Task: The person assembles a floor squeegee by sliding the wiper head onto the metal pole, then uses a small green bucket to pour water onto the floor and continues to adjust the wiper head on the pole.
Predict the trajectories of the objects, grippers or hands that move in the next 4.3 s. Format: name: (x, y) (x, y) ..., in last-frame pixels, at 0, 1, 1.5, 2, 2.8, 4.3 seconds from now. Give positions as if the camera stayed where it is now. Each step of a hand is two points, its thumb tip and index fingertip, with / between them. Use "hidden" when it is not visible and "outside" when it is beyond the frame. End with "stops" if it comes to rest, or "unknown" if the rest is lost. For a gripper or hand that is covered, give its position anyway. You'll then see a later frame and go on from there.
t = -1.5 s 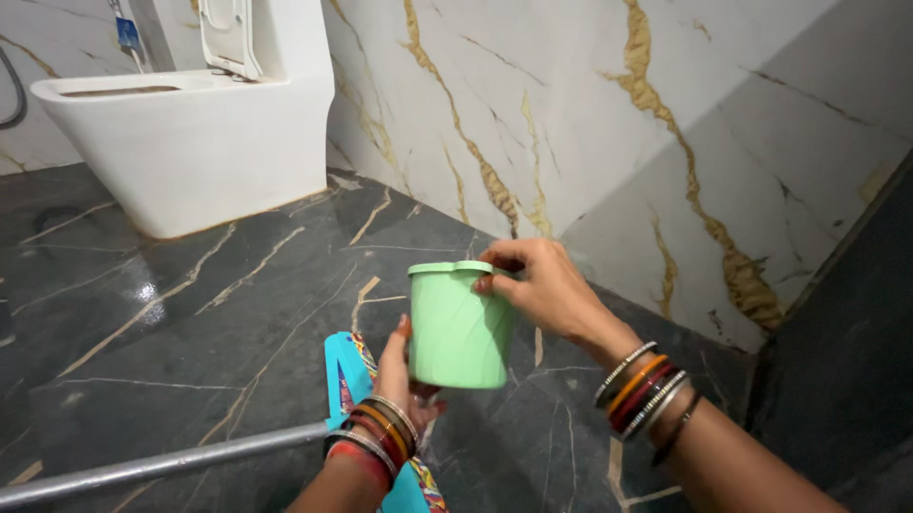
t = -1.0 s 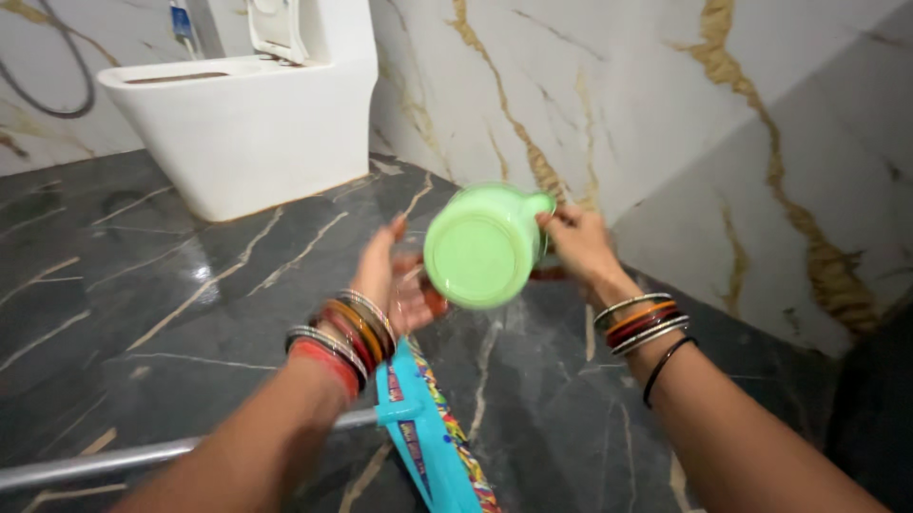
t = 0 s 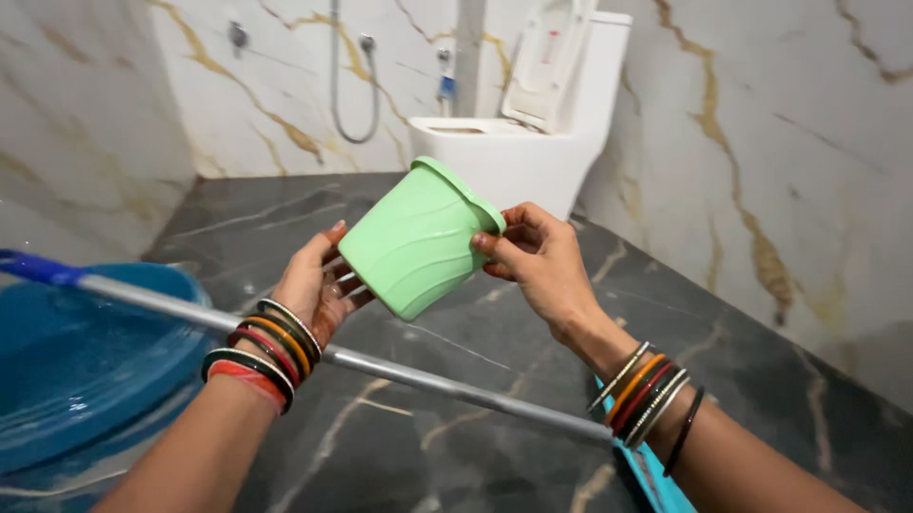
green plastic mug: (419, 239) (99, 321) (73, 340) (73, 340) (73, 340) hidden
floor squeegee with grey pole and turquoise head: (378, 368) (378, 368) (409, 334) (449, 356) (443, 321) (570, 327)
left hand: (339, 221)/(367, 237) outside (79, 282)/(34, 260) (274, 301)/(263, 308) (352, 261)/(351, 262) (537, 265)/(539, 267)
right hand: (479, 237)/(485, 233) (40, 340)/(22, 312) (249, 314)/(243, 286) (355, 362)/(358, 335) (500, 378)/(507, 352) (692, 387)/(687, 367)

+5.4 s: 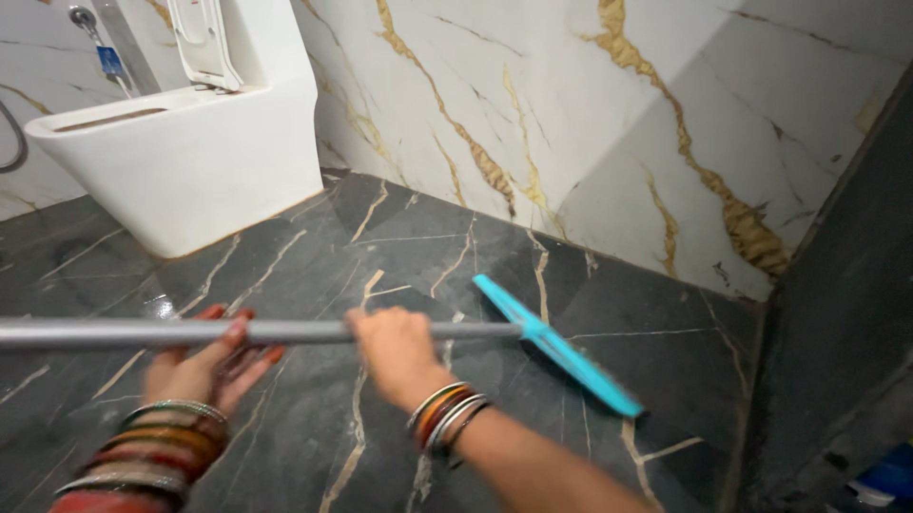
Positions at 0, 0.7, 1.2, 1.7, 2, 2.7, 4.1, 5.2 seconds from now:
floor squeegee with grey pole and turquoise head: (321, 332) (454, 266) (304, 300) (444, 277) (499, 289) (360, 293) (221, 365) (156, 343)
left hand: (237, 330)/(226, 312) (412, 246)/(399, 243) (167, 244)/(169, 251) (375, 263)/(364, 262) (460, 279)/(441, 276) (253, 254)/(260, 255) (30, 317)/(46, 326) outside
right hand: (368, 339)/(358, 329) (527, 287)/(521, 278) (357, 321)/(352, 314) (512, 281)/(501, 274) (566, 296)/(556, 279) (421, 315)/(425, 306) (280, 367)/(271, 357) (251, 363)/(249, 359)

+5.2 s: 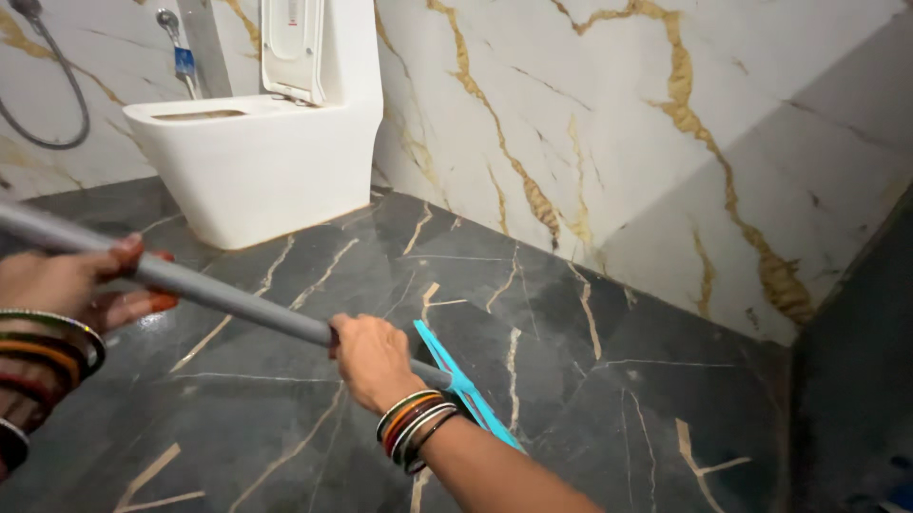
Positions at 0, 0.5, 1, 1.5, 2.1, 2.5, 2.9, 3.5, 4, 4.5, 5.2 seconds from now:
floor squeegee with grey pole and turquoise head: (264, 313) (474, 297) (359, 300) (281, 292) (222, 333) (272, 284) (313, 311) (237, 305) (419, 282) (283, 310) (410, 269)
left hand: (128, 240)/(128, 250) (444, 268)/(438, 280) (288, 250)/(286, 257) (204, 259)/(198, 269) (97, 305)/(100, 311) (182, 242)/(171, 254) (251, 283)/(233, 290) (90, 280)/(84, 286) (383, 267)/(369, 266) (153, 264)/(144, 277) (379, 261)/(366, 248)
right hand: (339, 346)/(335, 343) (565, 331)/(558, 326) (435, 336)/(433, 333) (368, 322)/(363, 317) (295, 364)/(297, 338) (361, 303)/(356, 294) (394, 329)/(389, 322) (297, 311)/(289, 302) (476, 289)/(467, 285) (327, 317)/(321, 308) (467, 279)/(461, 273)

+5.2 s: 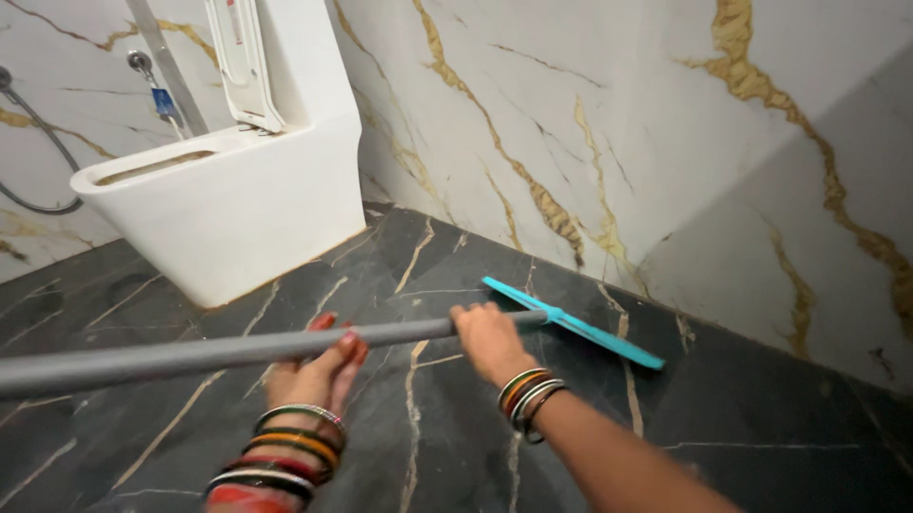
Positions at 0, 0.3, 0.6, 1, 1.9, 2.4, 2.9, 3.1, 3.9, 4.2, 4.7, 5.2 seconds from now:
floor squeegee with grey pole and turquoise head: (392, 333) (300, 402) (314, 366) (468, 310) (379, 317) (410, 333) (276, 367) (353, 326) (248, 367) (296, 325) (384, 331) (218, 362)
left hand: (346, 339)/(332, 322) (190, 426)/(189, 409) (202, 380)/(201, 377) (435, 309)/(425, 302) (290, 312)/(290, 308) (349, 322)/(348, 322) (135, 350)/(145, 363) (274, 326)/(276, 326) (135, 334)/(159, 358) (202, 299)/(208, 297) (324, 313)/(330, 320) (89, 319)/(111, 335)
right hand: (467, 329)/(459, 321) (370, 393)/(365, 384) (392, 367)/(385, 353) (537, 312)/(530, 302) (442, 334)/(438, 315) (480, 347)/(481, 331) (341, 385)/(342, 363) (429, 337)/(426, 320) (324, 384)/(314, 369) (389, 341)/(371, 326) (473, 337)/(463, 333) (305, 373)/(278, 357)

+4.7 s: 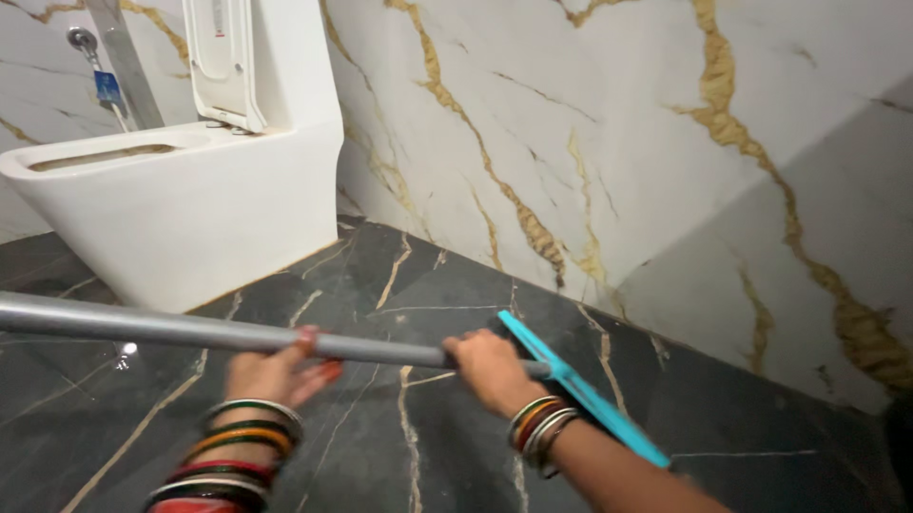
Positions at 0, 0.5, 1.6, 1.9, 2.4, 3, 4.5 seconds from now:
floor squeegee with grey pole and turquoise head: (371, 351) (180, 382) (211, 366) (292, 329) (364, 340) (249, 336) (392, 331)
left hand: (309, 329)/(314, 338) (20, 328)/(44, 349) (64, 326)/(84, 333) (241, 320)/(238, 323) (344, 335)/(342, 331) (152, 308)/(168, 323) (360, 320)/(359, 312)
right hand: (462, 359)/(451, 354) (285, 396)/(254, 378) (263, 381)/(254, 354) (371, 330)/(349, 315) (399, 345)/(399, 322) (313, 345)/(302, 329) (443, 334)/(433, 322)

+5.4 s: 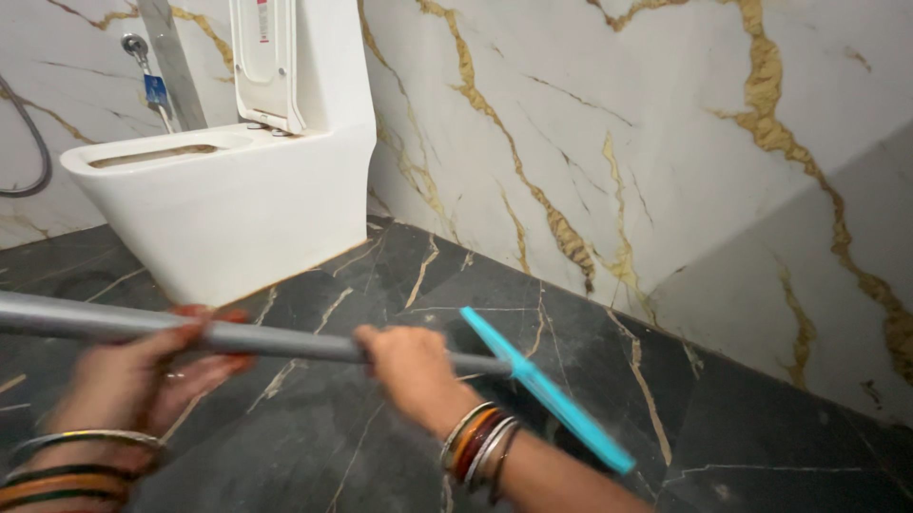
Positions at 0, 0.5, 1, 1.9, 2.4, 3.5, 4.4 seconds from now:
floor squeegee with grey pole and turquoise head: (292, 343) (405, 353) (239, 416) (163, 414) (295, 370) (206, 381) (262, 381)
left hand: (186, 324)/(205, 324) (360, 345)/(360, 340) (176, 416)/(190, 409) (114, 408)/(130, 392) (287, 361)/(281, 348) (242, 382)/(237, 378) (195, 411)/(207, 364)
right hand: (375, 356)/(365, 354) (470, 358)/(461, 346) (301, 409)/(289, 405) (233, 432)/(226, 419) (358, 399)/(349, 376) (306, 418)/(295, 391) (322, 388)/(295, 364)

